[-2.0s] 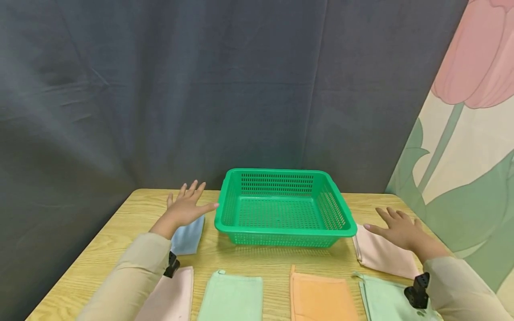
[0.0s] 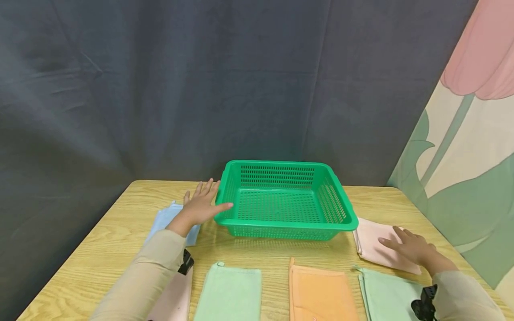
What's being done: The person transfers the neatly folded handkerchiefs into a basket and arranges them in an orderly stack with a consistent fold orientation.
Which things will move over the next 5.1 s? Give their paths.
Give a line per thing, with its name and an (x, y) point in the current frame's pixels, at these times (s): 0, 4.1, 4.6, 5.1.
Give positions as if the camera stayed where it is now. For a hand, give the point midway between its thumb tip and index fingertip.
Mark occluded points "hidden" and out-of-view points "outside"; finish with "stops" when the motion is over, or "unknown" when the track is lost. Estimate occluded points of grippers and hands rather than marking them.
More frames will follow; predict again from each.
folded pink handkerchief: (385, 245) (378, 235) hidden hidden

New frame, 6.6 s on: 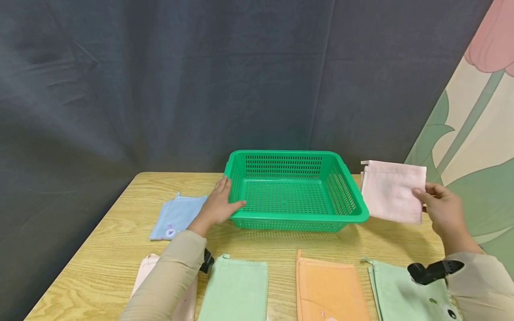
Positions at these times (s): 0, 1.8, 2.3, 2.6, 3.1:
folded pink handkerchief: (393, 192) (391, 167) (381, 169) (375, 170) (364, 171)
right hand: (423, 190) (422, 164) (411, 167) (407, 170) (396, 172)

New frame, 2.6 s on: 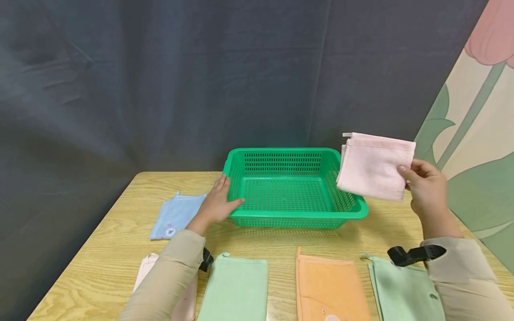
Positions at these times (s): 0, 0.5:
folded pink handkerchief: (375, 167) (364, 168)
right hand: (407, 166) (396, 168)

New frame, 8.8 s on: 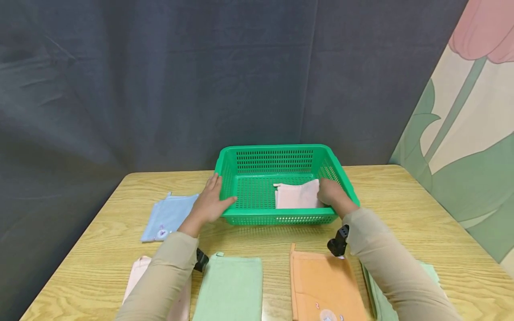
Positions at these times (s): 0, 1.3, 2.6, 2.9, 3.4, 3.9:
right hand: (327, 187) (329, 175) (357, 191) (366, 199) (376, 211) (389, 222)

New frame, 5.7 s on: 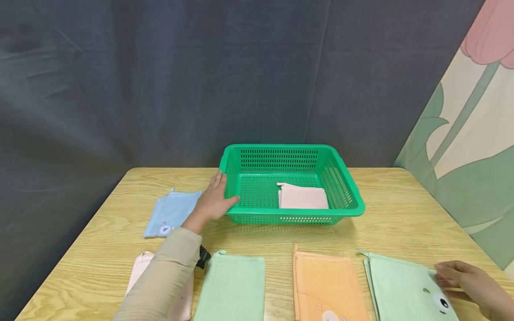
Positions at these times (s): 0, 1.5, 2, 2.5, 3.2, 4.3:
folded green handkerchief with cartoon eye: (407, 290) hidden hidden (409, 282) (401, 261) (388, 242)

